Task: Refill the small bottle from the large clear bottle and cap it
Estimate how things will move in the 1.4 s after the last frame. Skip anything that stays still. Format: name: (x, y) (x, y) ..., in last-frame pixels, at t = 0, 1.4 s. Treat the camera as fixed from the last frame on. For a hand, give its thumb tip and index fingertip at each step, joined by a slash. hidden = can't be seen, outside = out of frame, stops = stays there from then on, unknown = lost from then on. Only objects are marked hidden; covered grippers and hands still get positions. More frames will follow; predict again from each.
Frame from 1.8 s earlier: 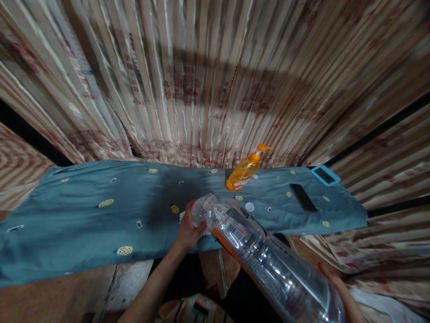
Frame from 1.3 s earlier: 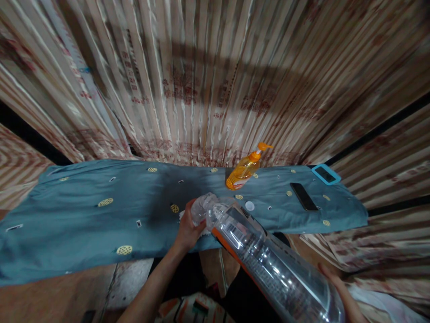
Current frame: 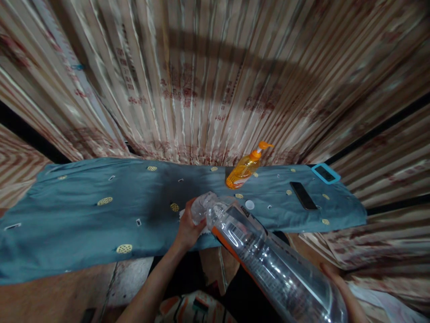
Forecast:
right hand: (302, 273)/(301, 245) (313, 259)/(305, 237)

